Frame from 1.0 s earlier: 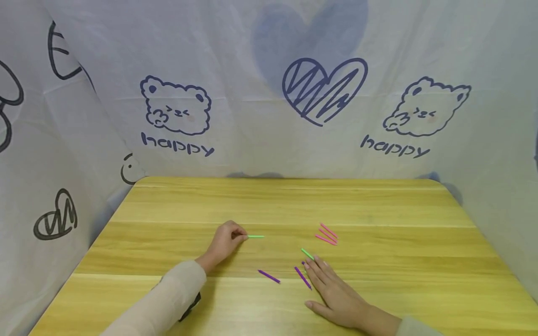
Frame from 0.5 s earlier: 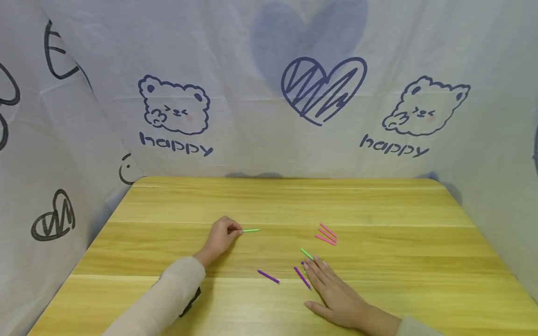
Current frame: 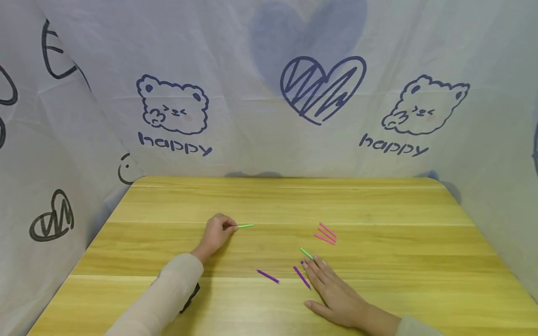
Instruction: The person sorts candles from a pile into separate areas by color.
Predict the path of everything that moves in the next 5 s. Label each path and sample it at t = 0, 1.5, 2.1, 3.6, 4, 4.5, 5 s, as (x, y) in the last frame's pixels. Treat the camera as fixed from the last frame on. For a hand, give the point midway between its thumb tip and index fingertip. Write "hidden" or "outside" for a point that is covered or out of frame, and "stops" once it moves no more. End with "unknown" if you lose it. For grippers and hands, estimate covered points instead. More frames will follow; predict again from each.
left hand: (237, 225) (255, 230) (280, 236) (300, 245) (298, 246) (295, 246) (291, 245)

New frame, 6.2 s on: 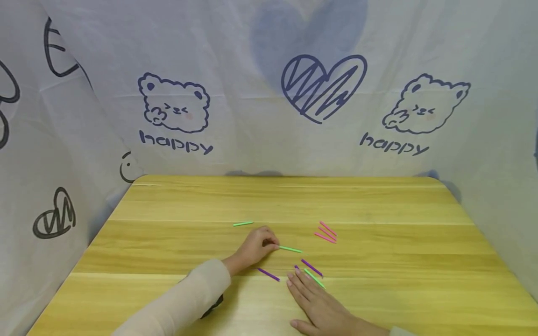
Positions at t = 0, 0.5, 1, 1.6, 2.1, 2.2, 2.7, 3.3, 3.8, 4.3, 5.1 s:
green candle: (289, 249) (288, 249) (282, 248) (270, 243) (259, 240) (257, 239) (253, 236) (247, 232) stops
left hand: (277, 243) (278, 243) (271, 242) (260, 240) (251, 237) (249, 237) (244, 234) (239, 230) (237, 228) (240, 223) (268, 266)

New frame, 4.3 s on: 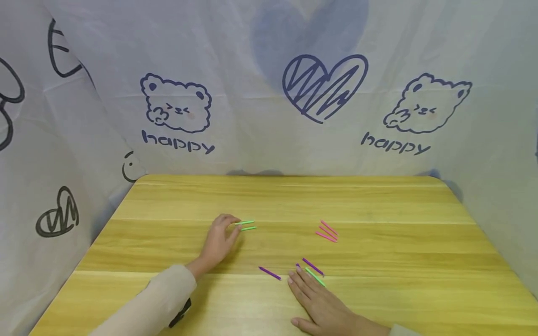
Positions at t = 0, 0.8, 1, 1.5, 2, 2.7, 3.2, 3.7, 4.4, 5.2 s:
green candle: (315, 277) (315, 277) (315, 277) (315, 277) (314, 275) (311, 275) (305, 270) (300, 266) (290, 258) (281, 254)
left hand: (242, 222) (270, 265) (274, 276) (279, 287) (280, 289) stops
right hand: (287, 290) (300, 273) (306, 272) (314, 278) (316, 278) (316, 278) (310, 273) (304, 268) (297, 258) (286, 250)

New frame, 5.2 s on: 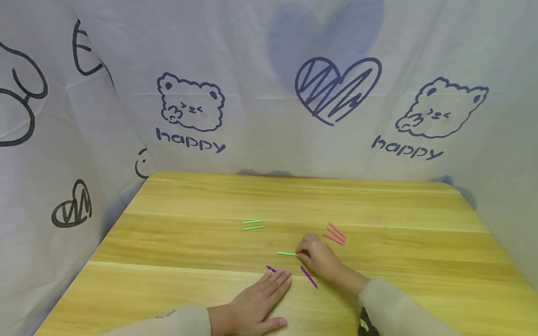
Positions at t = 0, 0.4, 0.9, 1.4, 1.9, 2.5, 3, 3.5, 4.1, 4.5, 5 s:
green candle: (288, 254) (285, 252) (279, 249) (270, 244) (263, 239) (255, 237) stops
right hand: (293, 251) (290, 247) (284, 244) (275, 239) (269, 235) (262, 232) (261, 229) (271, 226) (289, 232) (301, 240) (312, 254)

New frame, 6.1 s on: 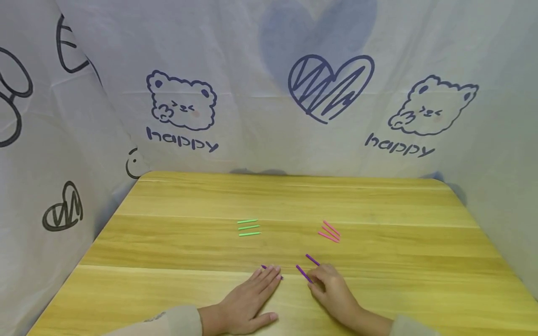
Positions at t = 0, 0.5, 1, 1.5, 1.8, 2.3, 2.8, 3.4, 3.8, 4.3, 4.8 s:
purple candle: (271, 271) (271, 271) (271, 271) (271, 271) (271, 271) (271, 271) (271, 271) (279, 270) (278, 271) (284, 272) (292, 271)
right hand: (304, 275) (306, 274) (309, 270) (310, 269) (310, 267) (316, 263) (325, 255) (335, 241) (337, 237) (338, 233) (343, 228)

